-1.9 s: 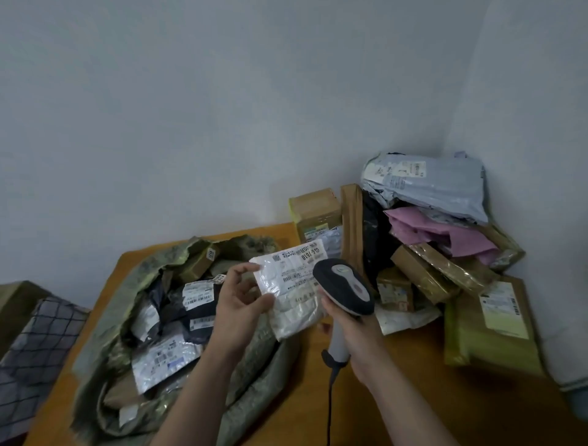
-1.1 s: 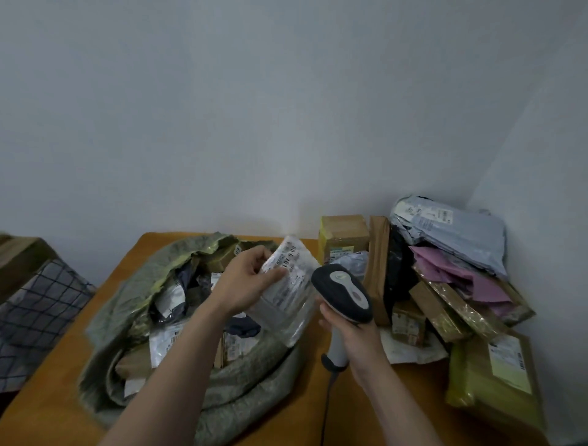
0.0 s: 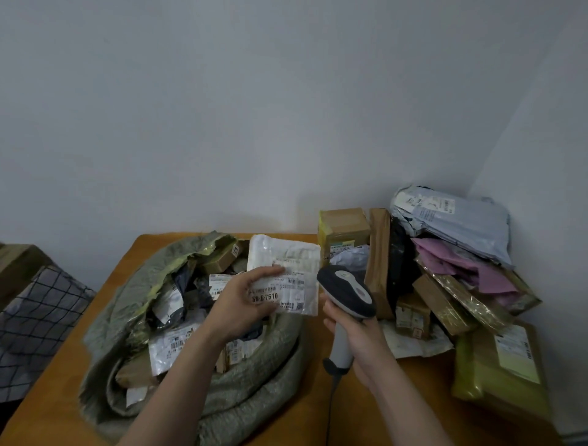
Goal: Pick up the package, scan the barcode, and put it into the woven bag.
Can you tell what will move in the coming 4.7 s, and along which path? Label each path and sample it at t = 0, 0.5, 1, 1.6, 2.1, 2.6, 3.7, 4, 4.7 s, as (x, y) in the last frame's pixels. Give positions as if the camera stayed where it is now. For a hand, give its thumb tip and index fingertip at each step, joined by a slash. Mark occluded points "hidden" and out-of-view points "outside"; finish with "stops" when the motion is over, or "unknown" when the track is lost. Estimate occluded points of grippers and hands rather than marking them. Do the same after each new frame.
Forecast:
handheld barcode scanner: (346, 295) (327, 302) (330, 300) (308, 308) (300, 308) (291, 307) (413, 286) (441, 297) (453, 314)
small white plastic mailer: (284, 274) (274, 266) (273, 265) (276, 265) (272, 267) (265, 271) (235, 280) stops
left hand: (276, 303)/(285, 270) (270, 298)/(263, 265) (272, 294)/(263, 262) (276, 297)/(267, 259) (266, 300)/(259, 264) (258, 305)/(248, 268) (337, 287)/(332, 269) (387, 296)/(379, 277) (401, 275)/(385, 253)
right hand: (322, 304)/(327, 291) (304, 314)/(309, 330) (306, 311)/(311, 324) (289, 323)/(295, 342) (280, 325)/(286, 340) (271, 324)/(276, 342) (387, 286)/(390, 304) (416, 295)/(421, 312) (429, 314)/(440, 335)

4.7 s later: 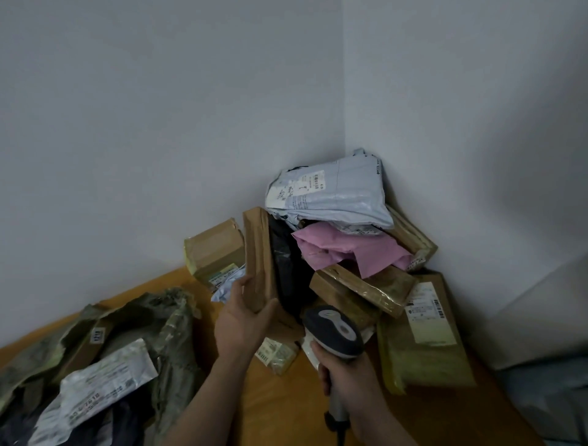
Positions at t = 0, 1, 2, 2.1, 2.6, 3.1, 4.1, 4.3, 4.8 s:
handheld barcode scanner: (334, 334) (167, 435) (165, 410) (176, 398) (196, 397) (177, 422) outside (119, 445) outside
flat brown cardboard box: (262, 269) (136, 365) (136, 298) (164, 298) (214, 319) (171, 388) (135, 381) (121, 384) (19, 411)
left hand: (276, 298)/(252, 278) (96, 402)/(37, 344) outside (19, 401)/(21, 400) (139, 428)/(77, 375) outside/(99, 376) (130, 439)/(61, 412) (118, 442)/(52, 419) outside/(20, 425)
right hand: (309, 345)/(322, 373) outside/(178, 359) outside/(149, 405) (123, 442)/(165, 385) (158, 425)/(197, 369) outside/(163, 411) outside outside outside/(64, 445)

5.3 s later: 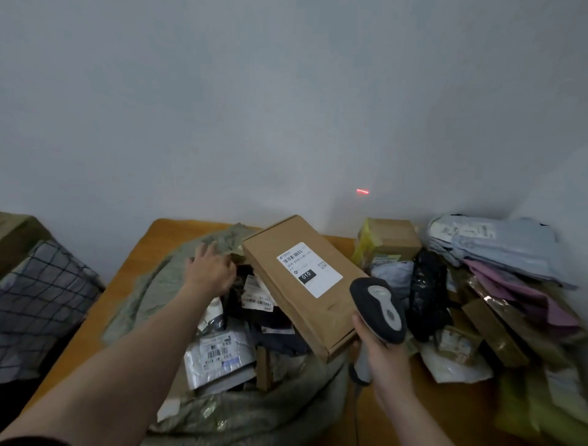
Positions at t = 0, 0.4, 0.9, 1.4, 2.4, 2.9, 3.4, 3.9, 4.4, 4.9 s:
handheld barcode scanner: (377, 313) (369, 317) (353, 307) (309, 273) (343, 297) (355, 324) (411, 287) (368, 317) (371, 338) (465, 335)
small white plastic mailer: (309, 298) (309, 298) (309, 298) (309, 298) (309, 298) (328, 292) (314, 285) (317, 298) (321, 321) (323, 326)
flat brown cardboard box: (306, 283) (292, 297) (266, 295) (251, 268) (265, 281) stops
green woven sack: (225, 340) (236, 339) (229, 337) (231, 320) (250, 328) (234, 336) (249, 333) (238, 335) (231, 331) (235, 317)
left hand: (234, 260)/(228, 264) (207, 248)/(211, 243) (192, 233)/(200, 200) (205, 195)/(221, 159) (258, 249)/(248, 246) (304, 355)/(322, 304) (287, 335)/(312, 298) (311, 317)/(310, 293) (319, 314)/(321, 315) (404, 298)/(394, 277)
right hand: (352, 313)/(370, 298) (344, 322)/(363, 306) (324, 321)/(342, 306) (279, 297)/(293, 285) (323, 325)/(329, 309) (334, 348)/(336, 334) (384, 297)/(399, 285) (350, 340)/(355, 323) (351, 364)/(360, 346) (441, 346)/(446, 339)

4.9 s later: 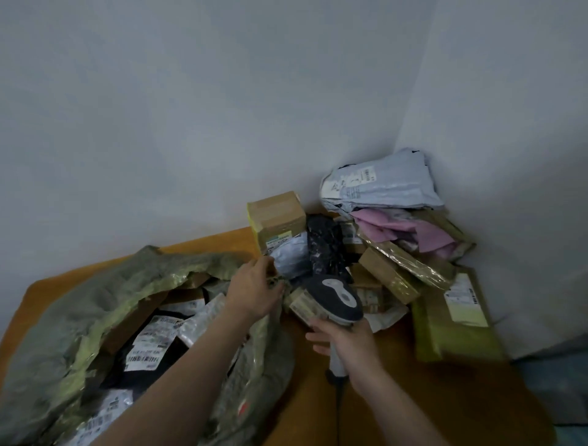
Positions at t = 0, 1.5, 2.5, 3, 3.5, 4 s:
handheld barcode scanner: (334, 301) (337, 276) (309, 306) (295, 318) (286, 324) (279, 320)
cardboard box with yellow tape: (277, 221) (264, 225) (251, 282) (240, 275) (228, 276) (226, 275)
left hand: (283, 280)/(272, 261) (256, 218)/(207, 206) (237, 280)/(186, 258) (248, 305)/(184, 255) (224, 312)/(169, 256) (221, 310)/(167, 253)
right hand: (312, 322)/(317, 312) (316, 290)/(315, 298) (281, 321)/(300, 292) (269, 343)/(277, 320) (263, 349)/(281, 369) (256, 344)/(274, 364)

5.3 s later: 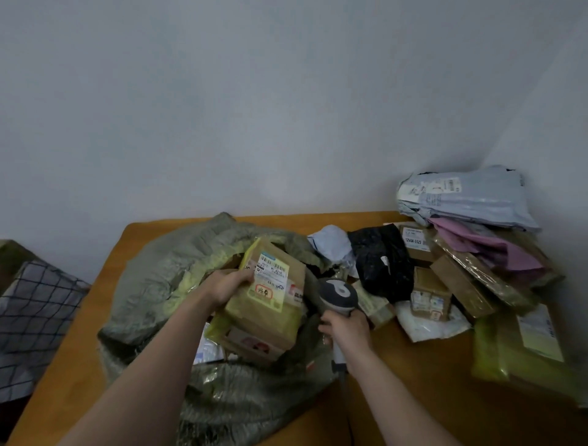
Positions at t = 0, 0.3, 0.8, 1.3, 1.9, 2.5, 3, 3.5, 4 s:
handheld barcode scanner: (337, 298) (335, 286) (323, 285) (330, 288) (372, 268) (362, 293) (414, 313) (444, 311) (451, 309)
cardboard box with yellow tape: (262, 300) (236, 298) (260, 302) (267, 306) (282, 274) (293, 292) (286, 278) stops
green woven sack: (216, 326) (202, 325) (196, 324) (195, 322) (205, 308) (201, 309) stops
left hand: (256, 277)/(254, 283) (235, 272)/(233, 281) (269, 273)/(260, 283) (274, 272)/(258, 286) (268, 234)/(260, 262) (287, 277)/(263, 268) (371, 288)/(360, 301) (400, 260)/(367, 260) (379, 259)/(377, 256)
right hand: (323, 319)/(329, 315) (323, 302)/(327, 298) (308, 296)/(303, 296) (311, 299)/(312, 299) (348, 297)/(347, 275) (347, 325)/(353, 313) (393, 331)/(394, 322) (427, 329)/(425, 323) (433, 328)/(429, 319)

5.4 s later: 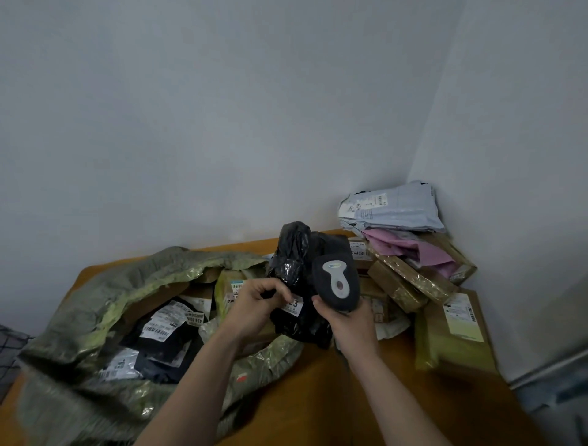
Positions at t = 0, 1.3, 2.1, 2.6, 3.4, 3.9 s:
handheld barcode scanner: (335, 282) (298, 296) (283, 299) (241, 309) (246, 315) (324, 297)
black plastic-wrapped parcel: (305, 283) (254, 271) (238, 274) (185, 324) (197, 324) (201, 303)
left hand: (285, 298)/(289, 305) (257, 285)/(259, 264) (246, 289)/(246, 268) (174, 332)/(173, 323) (220, 341)/(208, 304) (290, 279)/(287, 271)
right hand: (312, 299)/(322, 284) (278, 312)/(286, 322) (262, 316)/(264, 323) (215, 325)/(232, 307) (220, 325)/(236, 319) (302, 304)/(308, 302)

